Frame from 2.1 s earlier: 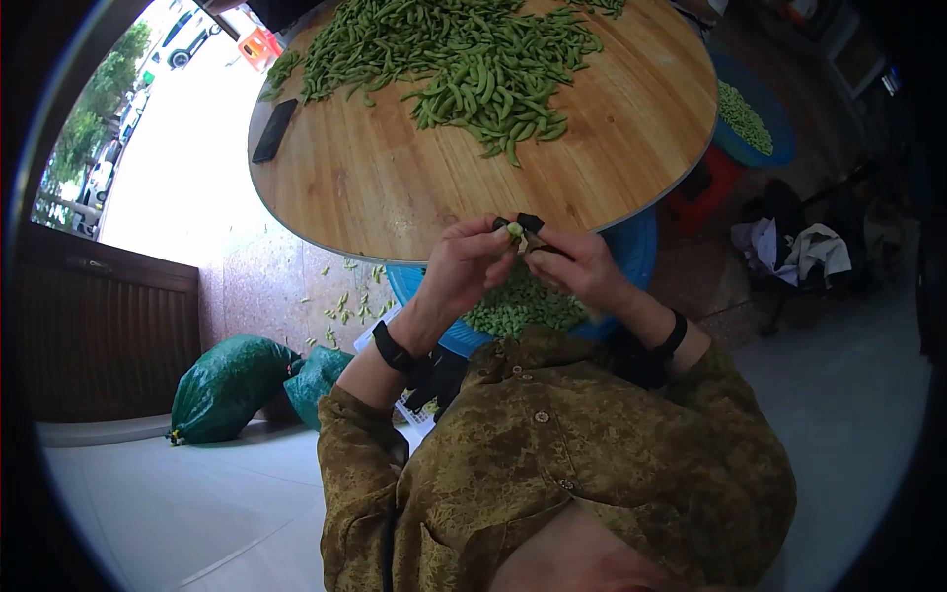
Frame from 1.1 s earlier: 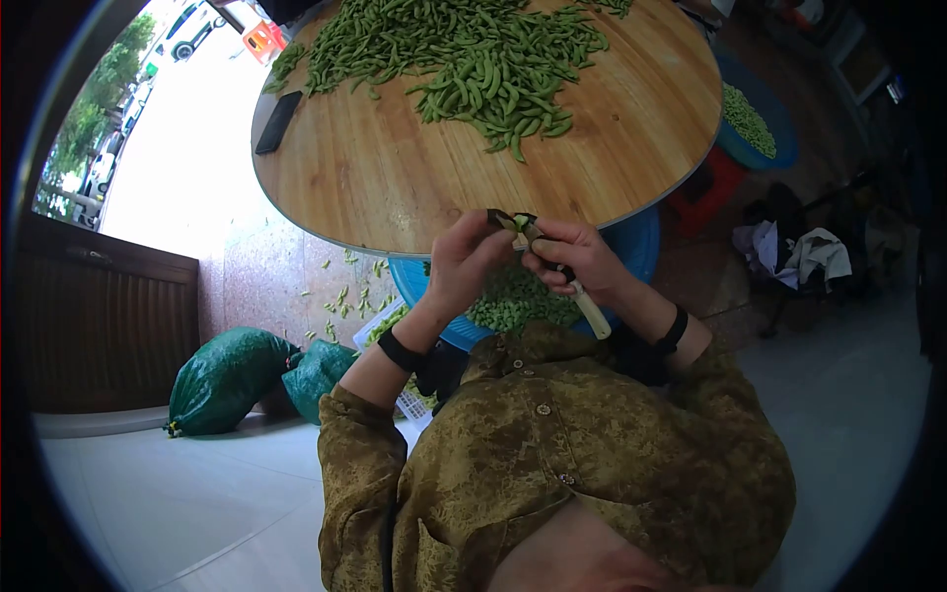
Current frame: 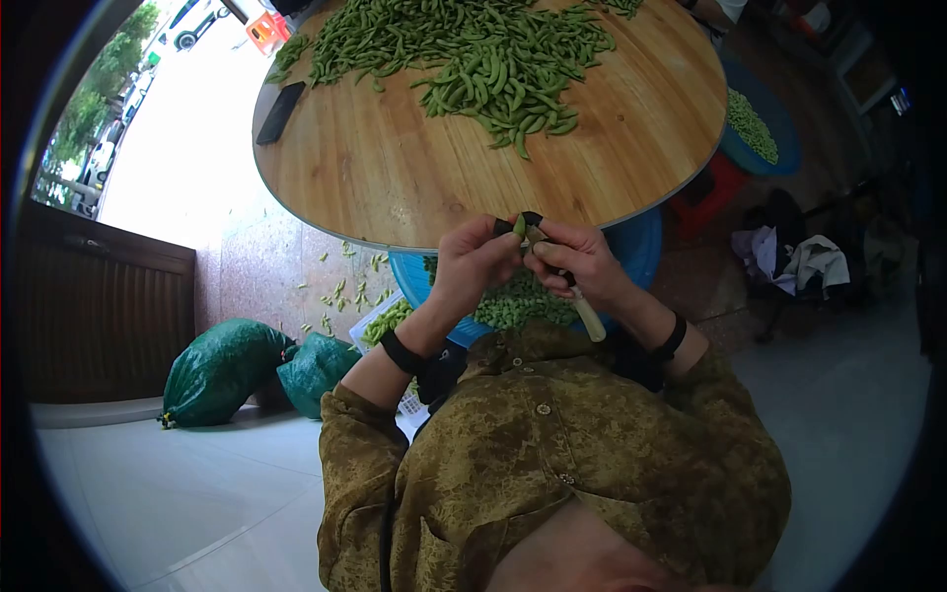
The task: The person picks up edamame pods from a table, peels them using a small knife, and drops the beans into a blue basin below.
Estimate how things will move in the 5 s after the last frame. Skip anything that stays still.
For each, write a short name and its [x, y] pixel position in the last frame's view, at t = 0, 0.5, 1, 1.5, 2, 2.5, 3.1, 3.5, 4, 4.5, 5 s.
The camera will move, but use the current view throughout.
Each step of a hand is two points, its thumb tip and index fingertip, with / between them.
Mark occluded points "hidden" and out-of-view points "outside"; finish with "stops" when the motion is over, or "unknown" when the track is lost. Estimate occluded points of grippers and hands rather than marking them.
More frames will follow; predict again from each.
small knife with cream handle: [570, 283] [574, 280] [572, 286] [571, 279] [573, 279] [587, 279] [574, 280] [578, 280] [567, 262] [558, 274] [573, 275]
small bunch of green edamame pods: [519, 228] [526, 248] [523, 262] [519, 262] hidden hidden hidden hidden hidden hidden hidden
small bunch of green edamame pods: hidden hidden hidden hidden hidden [523, 161] [532, 218] [532, 216] [527, 235] [515, 232] [507, 225]
left hand: [511, 236]/[514, 236] [513, 249]/[524, 248] [522, 266]/[525, 270] [519, 270]/[514, 265] [455, 210]/[454, 199] [525, 166]/[519, 163] [523, 219]/[523, 225] [526, 220]/[528, 216] [512, 224]/[517, 221] [512, 231]/[508, 231] [506, 229]/[511, 221]
right hand: [542, 249]/[516, 232] [542, 249]/[529, 250] [530, 255]/[531, 264] [524, 255]/[529, 249] [539, 241]/[536, 243] [556, 242]/[541, 236] [550, 234]/[526, 209] [555, 242]/[529, 207] [543, 249]/[525, 226] [527, 239]/[522, 239] [541, 231]/[532, 235]

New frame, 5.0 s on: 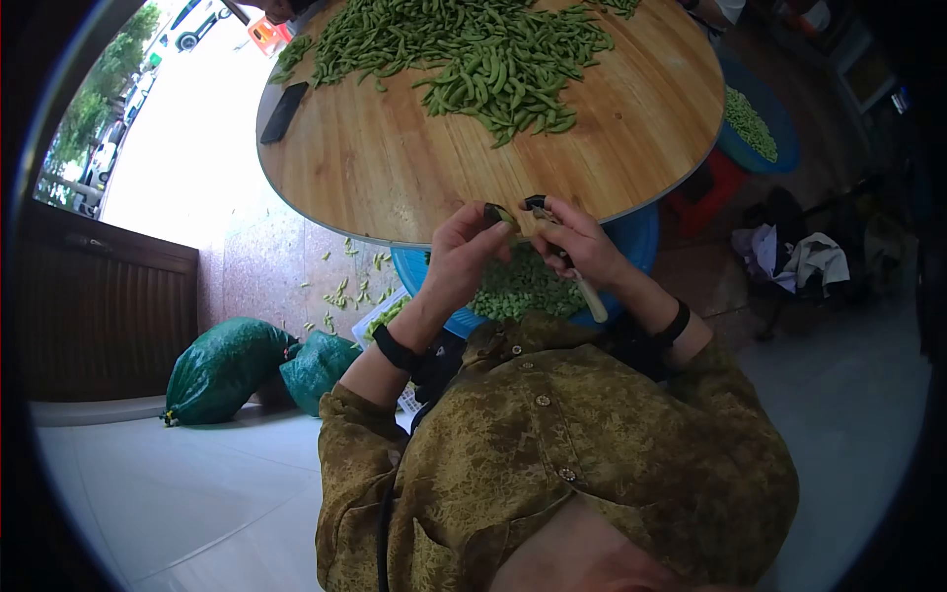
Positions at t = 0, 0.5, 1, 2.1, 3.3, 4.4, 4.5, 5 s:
small knife with cream handle: [571, 268] [568, 276] [571, 270] [563, 253] [572, 273] [557, 228] [550, 228] [543, 236]
small bunch of green edamame pods: [506, 219] [517, 224] [522, 237] hidden hidden hidden hidden hidden
small bunch of green edamame pods: hidden hidden hidden hidden [519, 197] [516, 210] [515, 217] [519, 237]
left hand: [505, 224]/[510, 216] [510, 229]/[515, 230] [505, 224]/[513, 228] [477, 122]/[480, 114] [505, 205]/[512, 209] [510, 216]/[511, 223] [512, 224]/[514, 229] [511, 249]/[508, 247]
right hand: [539, 225]/[531, 230] [540, 244]/[510, 229] [540, 245]/[525, 247] [529, 256]/[539, 248] [544, 211]/[517, 204] [528, 221]/[532, 211] [523, 223]/[533, 205] [529, 237]/[537, 223]

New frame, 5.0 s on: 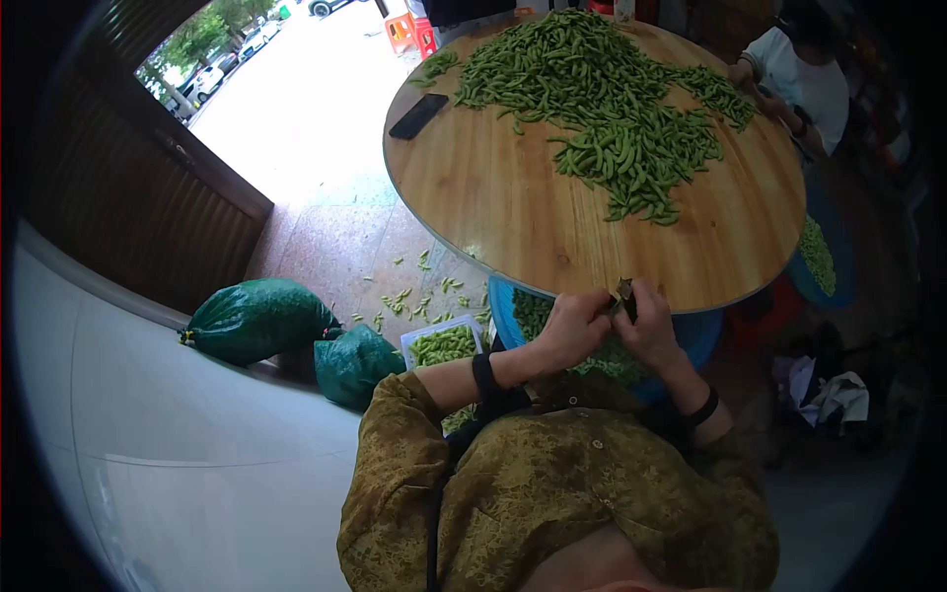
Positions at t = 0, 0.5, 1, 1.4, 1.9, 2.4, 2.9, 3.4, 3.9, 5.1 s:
small knife with cream handle: [632, 309] [629, 335] [657, 317] [657, 327] [643, 334] [652, 336] [655, 345] [654, 331] [649, 340] [646, 339]
small bunch of green edamame pods: hidden hidden hidden [615, 212] [617, 262] [627, 268] [627, 276] [627, 293] [624, 304] [617, 317]
left hand: [604, 311]/[601, 309] [476, 298]/[483, 289] [608, 168]/[604, 163] [611, 217]/[607, 212] [612, 271]/[609, 271] [616, 271]/[615, 272] [619, 277]/[617, 265] [617, 293]/[612, 308] [621, 314]/[614, 307] [613, 320]/[620, 313]
right hand: [621, 307]/[631, 297] [624, 345]/[629, 326] [637, 308]/[641, 306] [651, 280]/[642, 286] [640, 286]/[617, 272] [645, 289]/[625, 274] [649, 290]/[629, 274] [638, 293]/[634, 294] [633, 304]/[634, 308] [625, 323]/[621, 320]

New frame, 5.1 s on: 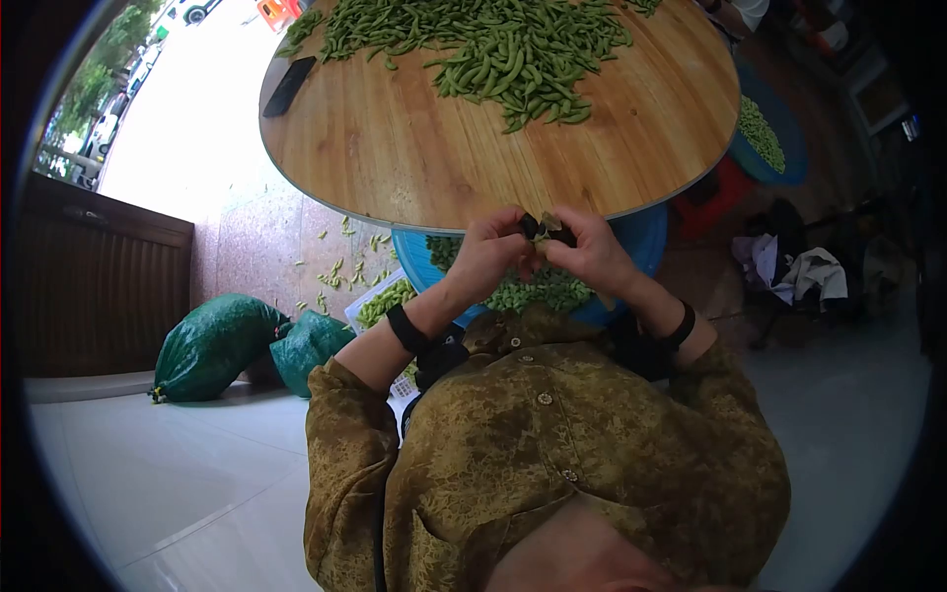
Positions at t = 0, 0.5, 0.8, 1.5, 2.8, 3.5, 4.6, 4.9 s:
small knife with cream handle: [577, 259] [618, 238] [563, 264] [591, 253] [589, 263] [594, 275] [581, 263] [584, 275]
small bunch of green edamame pods: [537, 241] [512, 228] hidden hidden hidden hidden hidden hidden
small bunch of green edamame pods: hidden hidden hidden hidden [542, 185] [548, 200] [550, 216] [547, 224]
left hand: [534, 244]/[540, 235] [511, 214]/[515, 202] [455, 241]/[452, 230] [522, 67]/[507, 61] [531, 197]/[527, 193] [543, 222]/[529, 205] [549, 223]/[537, 211] [546, 237]/[536, 225]
right hand: [547, 247]/[542, 243] [592, 201]/[593, 206] [520, 219]/[509, 217] [567, 210]/[552, 208] [565, 212]/[535, 194] [569, 216]/[539, 203] [549, 220]/[550, 232] [559, 226]/[555, 233]

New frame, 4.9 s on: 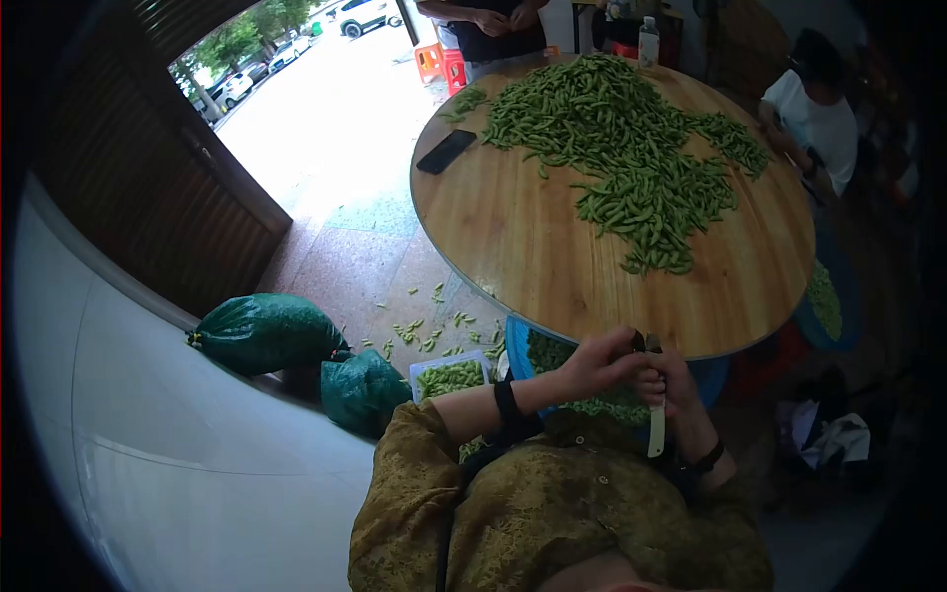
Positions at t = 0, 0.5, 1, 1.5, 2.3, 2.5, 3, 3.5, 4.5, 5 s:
small knife with cream handle: [656, 397] [660, 392] [686, 394] [667, 391] [658, 369] [658, 373] [655, 375] [661, 386] [658, 380] [653, 378]
small bunch of green edamame pods: hidden hidden hidden hidden [629, 281] [640, 308] [638, 313] [638, 326] [639, 346] [645, 352]
left hand: [639, 360]/[634, 349] [633, 358]/[633, 349] [616, 385]/[626, 367] [539, 336]/[540, 330] [625, 284]/[625, 287] [630, 310]/[633, 311] [627, 315]/[635, 308] [629, 338]/[634, 324] [636, 331]/[642, 334] [633, 350]/[641, 349]
right hand: [649, 354]/[644, 359] [646, 359]/[646, 361] [669, 356]/[670, 357] [660, 352]/[651, 347] [657, 325]/[645, 308] [652, 329]/[638, 308] [649, 338]/[637, 314] [653, 344]/[642, 336] [641, 361]/[639, 354] [642, 378]/[643, 368]

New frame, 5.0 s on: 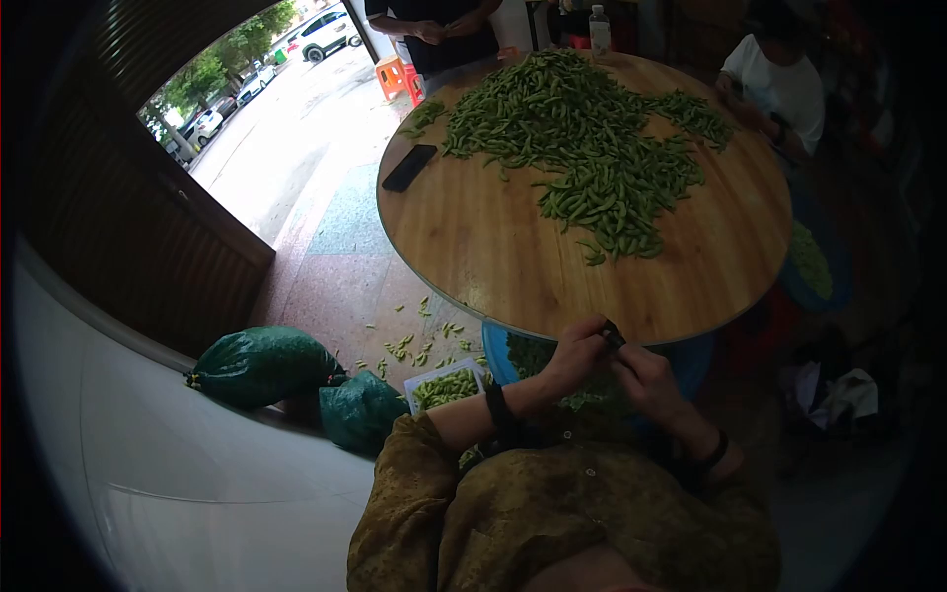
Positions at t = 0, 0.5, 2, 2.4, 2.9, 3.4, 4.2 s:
small knife with cream handle: [629, 366] [655, 389] [634, 365] [641, 357] [632, 349] [616, 363] [631, 365]
small bunch of green edamame pods: [618, 341] [625, 347] [610, 306] [612, 323] [607, 339] hidden hidden
left hand: [607, 340]/[615, 338] [620, 366]/[615, 336] [602, 309]/[606, 307] [601, 315]/[611, 315] [601, 333]/[600, 338] [560, 286]/[560, 279] [592, 284]/[590, 285]
right hand: [618, 367]/[617, 357] [640, 353]/[629, 347] [621, 328]/[609, 316] [620, 340]/[611, 322] [612, 348]/[617, 337] [603, 369]/[608, 353] [620, 320]/[605, 311]

